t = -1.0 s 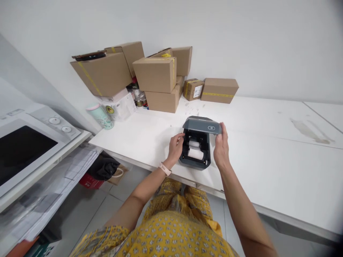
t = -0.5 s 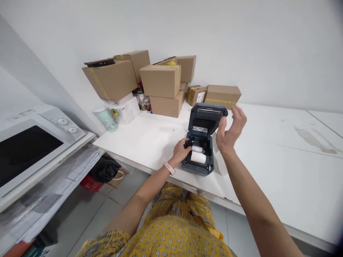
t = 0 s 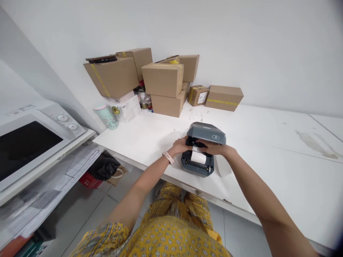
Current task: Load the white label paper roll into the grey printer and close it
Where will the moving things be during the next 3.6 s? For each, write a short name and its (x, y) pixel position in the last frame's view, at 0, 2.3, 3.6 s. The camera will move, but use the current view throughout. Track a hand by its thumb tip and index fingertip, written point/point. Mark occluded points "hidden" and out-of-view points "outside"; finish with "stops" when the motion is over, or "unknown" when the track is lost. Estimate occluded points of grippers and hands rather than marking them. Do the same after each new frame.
small white paper roll: (198, 150) hidden (243, 165)

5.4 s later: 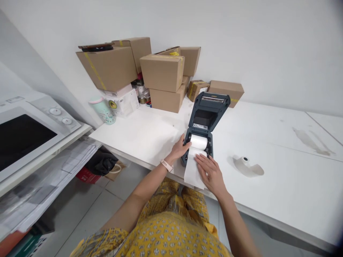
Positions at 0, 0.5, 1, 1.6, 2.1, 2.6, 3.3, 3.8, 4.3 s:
left hand: (191, 144)/(184, 134) (202, 158)/(208, 153) (203, 163)/(207, 156) (198, 181)/(202, 170) (196, 184)/(202, 179) unknown
right hand: (199, 166)/(192, 158) (198, 170)/(193, 160) (197, 170)/(194, 164) (237, 88)/(232, 87) (207, 153)/(205, 144) (208, 156)/(204, 152) (199, 143)/(196, 134) (210, 142)/(210, 133) (210, 152)/(207, 145)

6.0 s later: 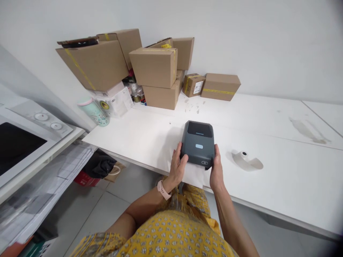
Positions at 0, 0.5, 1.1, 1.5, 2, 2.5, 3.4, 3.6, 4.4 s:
large white label roll: hidden (196, 140) (196, 140) (195, 140) (196, 138) (230, 134) (221, 136) stops
small white paper roll: (243, 157) (243, 157) (243, 157) (243, 157) hidden hidden (243, 156) (262, 143) (197, 143)
left hand: (185, 154)/(181, 142) (185, 138)/(183, 130) (185, 142)/(185, 132) (185, 142)/(188, 133) (184, 143)/(188, 134) (184, 143)/(187, 133) (184, 142)/(188, 133) (184, 143)/(187, 134) (187, 143)/(187, 133)
right hand: (219, 155)/(217, 144) (226, 106)/(226, 97) (214, 117)/(215, 111) (191, 144)/(189, 132) (199, 148)/(191, 137) (228, 137)/(228, 126) (244, 157)/(237, 153) (257, 139)/(236, 139) (196, 142)/(193, 142)

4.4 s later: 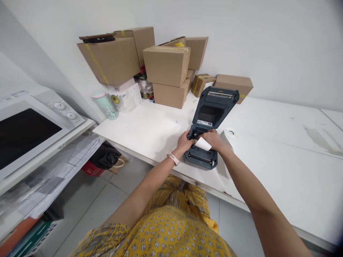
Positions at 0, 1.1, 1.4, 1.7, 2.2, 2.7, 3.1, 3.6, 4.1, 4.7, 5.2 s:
left hand: (193, 141)/(194, 132) (191, 142)/(196, 147) (190, 140)/(195, 146) (190, 139)/(197, 143) (190, 140)/(198, 142) (199, 151)/(202, 143) (200, 154)/(202, 149) (201, 156)/(203, 149) (200, 157)/(204, 150) (197, 172)/(205, 157) (199, 166)/(205, 157)
right hand: (202, 141)/(199, 141) (200, 145)/(198, 142) (200, 146)/(197, 142) (197, 150)/(196, 142) (196, 154)/(196, 142) (197, 154)/(197, 145) (197, 158)/(197, 146) (198, 159)/(195, 140) (201, 164)/(198, 141) (210, 147)/(204, 142) (209, 139)/(206, 131)

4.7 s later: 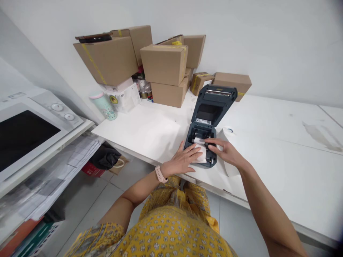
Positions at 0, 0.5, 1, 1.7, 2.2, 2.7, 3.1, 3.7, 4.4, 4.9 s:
left hand: (197, 170)/(204, 155) (199, 164)/(204, 155) (196, 162)/(208, 155) (197, 161)/(207, 156) (198, 165)/(203, 166) (199, 167)/(202, 167) (201, 167)/(201, 155) (189, 161)/(192, 170) (199, 165)/(191, 172) (198, 164)/(191, 172)
right hand: (209, 145)/(203, 140) (207, 138)/(204, 130) (207, 137)/(206, 127) (205, 137)/(206, 128) (244, 78)/(225, 87) (212, 156)/(208, 148) (212, 154)/(221, 146) (218, 157)/(212, 146) (219, 156)/(211, 147) (205, 151)/(201, 146)

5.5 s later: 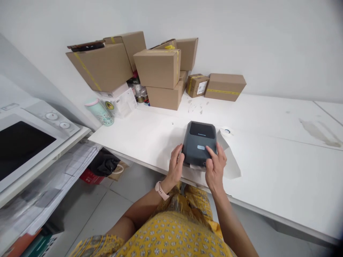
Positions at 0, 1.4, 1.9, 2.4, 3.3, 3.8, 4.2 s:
large white label roll: (226, 136) (226, 136) (226, 136) (226, 136) (228, 136) (211, 130) (194, 140)
small white paper roll: hidden (198, 144) (199, 141) (248, 166) (237, 163) stops
left hand: (182, 154)/(182, 145) (192, 143)/(189, 130) (187, 142)/(189, 131) stops
right hand: (209, 159)/(206, 148) (199, 143)/(196, 139) (197, 143)/(197, 138) (243, 164)/(249, 161) (224, 140)/(225, 131) (210, 132)/(209, 124) (199, 147)/(195, 137)

